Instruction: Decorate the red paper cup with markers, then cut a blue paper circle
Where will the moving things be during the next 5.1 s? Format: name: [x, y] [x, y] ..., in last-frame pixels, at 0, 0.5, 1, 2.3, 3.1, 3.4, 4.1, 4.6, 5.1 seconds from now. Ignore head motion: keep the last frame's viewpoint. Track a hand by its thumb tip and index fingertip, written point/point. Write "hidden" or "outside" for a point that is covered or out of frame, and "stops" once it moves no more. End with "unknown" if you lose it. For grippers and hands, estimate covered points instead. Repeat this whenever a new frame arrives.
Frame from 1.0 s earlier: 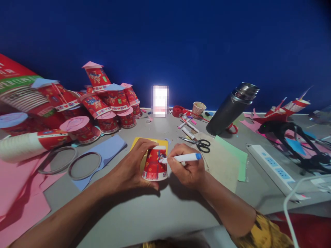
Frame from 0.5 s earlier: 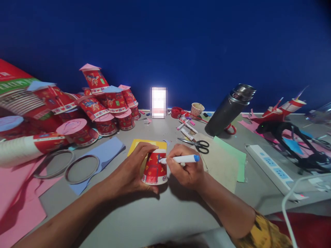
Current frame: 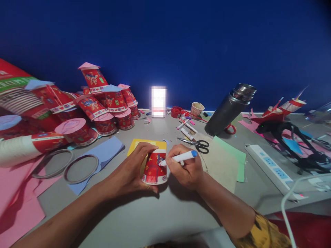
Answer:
white marker with blue end: [179, 158] [182, 154] [186, 151] [187, 154] [185, 155] [185, 159] [181, 164] [179, 166] [179, 165]
right hand: [169, 157]/[170, 162] [171, 152]/[170, 157] [176, 149]/[175, 155] [174, 152]/[175, 157] [173, 154]/[174, 160] [172, 157]/[172, 164] [168, 161]/[168, 168] stops

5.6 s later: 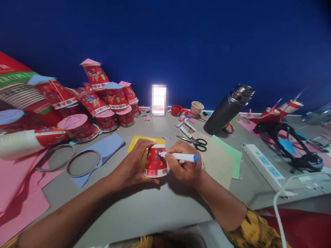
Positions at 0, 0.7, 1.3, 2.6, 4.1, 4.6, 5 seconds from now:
red paper cup: [156, 161] [156, 161] [157, 163] [157, 164] [153, 151] [154, 152] [155, 148]
white marker with blue end: [179, 156] [183, 150] [183, 152] [184, 151] [174, 142] [168, 147] [169, 143]
left hand: [160, 182]/[156, 145] [159, 180]/[156, 146] [161, 184]/[157, 148] [159, 184]/[157, 147] [156, 171]/[148, 139] [149, 168]/[150, 139] [154, 165]/[153, 135]
right hand: [167, 154]/[166, 157] [172, 148]/[172, 154] [171, 149]/[171, 154] [171, 150]/[172, 155] [165, 146]/[164, 135] [156, 172]/[161, 137] [156, 170]/[162, 137]

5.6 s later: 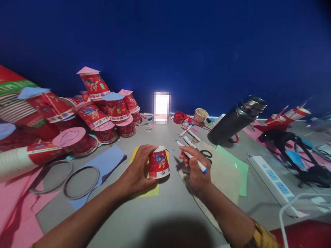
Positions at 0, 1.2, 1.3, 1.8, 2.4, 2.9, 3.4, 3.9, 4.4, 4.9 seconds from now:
red paper cup: [159, 163] [160, 166] [160, 166] [160, 165] [159, 164] [160, 166] [160, 166] [157, 158] [156, 154] [157, 158]
white marker with blue end: [192, 158] [184, 166] [184, 167] [184, 164] [187, 162] [182, 166] [183, 166] [191, 155] [182, 164] [176, 173]
left hand: [159, 172]/[161, 149] [155, 174]/[160, 152] [155, 174]/[160, 152] [155, 173]/[160, 152] [163, 174]/[160, 151] [161, 176]/[162, 152] [160, 175]/[162, 152] [159, 171]/[153, 144] [159, 172]/[148, 142] [157, 174]/[150, 142]
right hand: [190, 157]/[179, 150] [172, 163]/[170, 164] [173, 163]/[170, 164] [172, 162]/[169, 162] [175, 160]/[173, 160] [170, 164]/[169, 166] [171, 164]/[169, 166] [181, 152]/[177, 150] [171, 163]/[171, 158] [169, 168]/[165, 168]

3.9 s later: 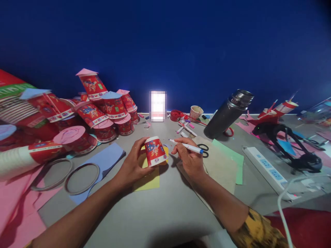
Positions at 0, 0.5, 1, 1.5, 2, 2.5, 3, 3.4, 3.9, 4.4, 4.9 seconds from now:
red paper cup: [155, 152] [154, 148] [154, 151] [152, 147] [152, 147] [152, 148] [151, 150] [152, 151] [153, 150] [153, 149] [148, 145]
white marker with blue end: [187, 146] [178, 155] [173, 163] [179, 139] [180, 134] [180, 140] [184, 145] [178, 154] [175, 156] [175, 154] [170, 151]
left hand: [157, 164]/[150, 139] [157, 164]/[145, 138] [155, 166]/[147, 138] [151, 160]/[145, 137] [153, 161]/[145, 139] [148, 164]/[145, 139] [149, 166]/[146, 138] [153, 165]/[145, 140] [153, 164]/[144, 140] [153, 163]/[143, 140] [149, 158]/[138, 136]
right hand: [177, 144]/[174, 143] [168, 155]/[167, 149] [167, 160]/[162, 159] [168, 140]/[163, 139] [173, 131]/[168, 128] [174, 138]/[166, 138] [175, 143]/[171, 141] [166, 158]/[166, 148] [164, 159]/[164, 151] [166, 155]/[165, 149] [169, 153]/[162, 145]

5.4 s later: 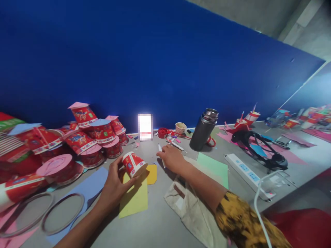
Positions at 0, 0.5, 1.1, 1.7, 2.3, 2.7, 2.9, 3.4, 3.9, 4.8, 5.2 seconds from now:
red paper cup: [134, 165] [134, 165] [132, 168] [137, 166] [137, 174] [138, 174] [144, 172] [137, 169] [136, 172] stops
white marker with red tip: [176, 145] [172, 142] [154, 154] [159, 159] [147, 177] [148, 178] [155, 171] [156, 172] [149, 183] [148, 187] [148, 186]
left hand: [137, 173]/[124, 158] [136, 171]/[124, 157] [134, 178]/[127, 157] [139, 181]/[129, 160] [145, 184]/[136, 159] [146, 187]/[135, 157] [146, 186]/[138, 159] [139, 182]/[134, 158] [133, 184]/[134, 157] [135, 184]/[137, 159] [136, 184]/[137, 159]
right hand: [162, 158]/[158, 158] [174, 145]/[175, 145] [158, 159]/[154, 149] [160, 155]/[160, 158] [150, 178]/[145, 175] [152, 176]/[147, 177] [156, 169]/[154, 168] [157, 170]/[153, 168] [148, 184]/[143, 185] [146, 188]/[142, 189] [145, 188]/[143, 189]

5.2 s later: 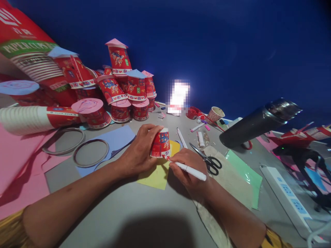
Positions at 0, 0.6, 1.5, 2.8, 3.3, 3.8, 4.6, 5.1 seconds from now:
white marker with red tip: [186, 167] [187, 169] [203, 100] [198, 106] [203, 104] [211, 95] [198, 172] [192, 172]
left hand: [157, 154]/[165, 129] [157, 154]/[166, 129] [155, 149]/[158, 127] unknown
right hand: [171, 163]/[168, 164] [171, 164]/[168, 164] [200, 101]/[199, 104] [196, 106]/[195, 106] [199, 104]/[198, 105] [208, 91]/[208, 97] [184, 168]/[183, 169] [179, 168]/[177, 169]

